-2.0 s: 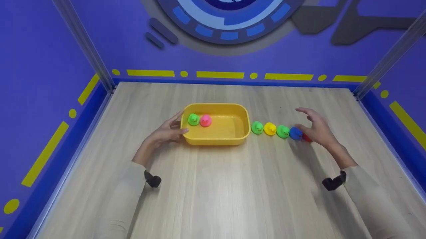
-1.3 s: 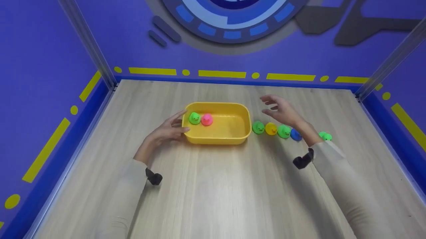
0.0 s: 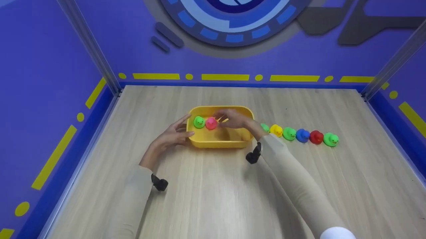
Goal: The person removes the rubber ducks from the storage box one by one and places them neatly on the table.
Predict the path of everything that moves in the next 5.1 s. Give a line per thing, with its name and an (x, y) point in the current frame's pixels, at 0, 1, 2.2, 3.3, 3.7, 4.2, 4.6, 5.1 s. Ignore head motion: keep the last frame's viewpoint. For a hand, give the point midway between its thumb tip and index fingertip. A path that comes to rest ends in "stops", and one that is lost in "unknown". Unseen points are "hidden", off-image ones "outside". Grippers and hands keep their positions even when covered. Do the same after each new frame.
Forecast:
pink rubber duck: (211, 123) (212, 125) (222, 121) (239, 113) (244, 113) (254, 112) (264, 114) (279, 115)
right hand: (218, 125) (213, 129) (221, 126) (238, 116) (244, 115) (253, 114) (264, 116) (279, 117)

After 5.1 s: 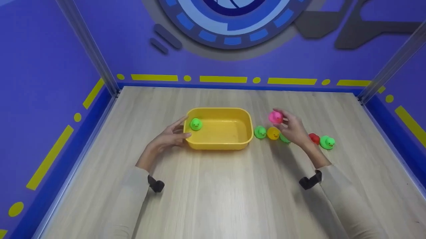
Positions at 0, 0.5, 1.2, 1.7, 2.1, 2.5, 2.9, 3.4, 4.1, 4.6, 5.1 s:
pink rubber duck: (276, 118) (293, 117) (316, 120) (328, 123) (337, 127) (344, 135) (343, 144) stops
right hand: (275, 119) (294, 119) (314, 123) (327, 126) (337, 129) (345, 136) (343, 145) (343, 147) (343, 144) (334, 136) (305, 124)

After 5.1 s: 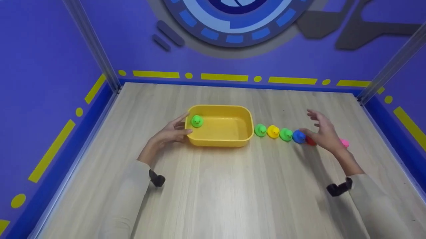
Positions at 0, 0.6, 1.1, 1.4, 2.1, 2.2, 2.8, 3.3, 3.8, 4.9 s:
green rubber duck: (197, 121) (197, 121) (197, 121) (197, 121) (197, 121) (197, 121) (197, 121) (197, 121) (198, 123) (205, 126)
right hand: (305, 122) (276, 112) (252, 105) (237, 108) (220, 119) (218, 119) (206, 122) (198, 124) (198, 127) (204, 131)

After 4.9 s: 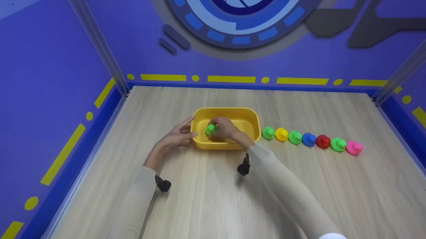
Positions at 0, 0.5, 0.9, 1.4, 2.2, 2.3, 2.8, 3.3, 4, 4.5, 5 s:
green rubber duck: (211, 129) (216, 125) (226, 122) (241, 118) (263, 113) (267, 113) (292, 112) (309, 115) (330, 120) (344, 127) (353, 130)
right hand: (210, 134) (216, 131) (225, 127) (241, 121) (263, 115) (268, 115) (292, 114) (309, 118) (329, 123) (342, 130) (352, 133)

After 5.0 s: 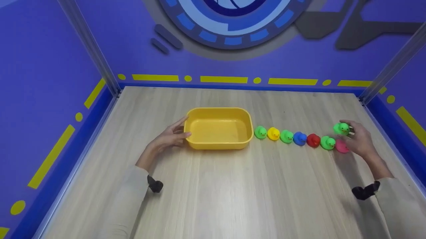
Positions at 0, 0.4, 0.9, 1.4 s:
green rubber duck: (341, 129) (347, 132) (357, 136) (362, 142)
right hand: (340, 131) (348, 134) (356, 138) (362, 144)

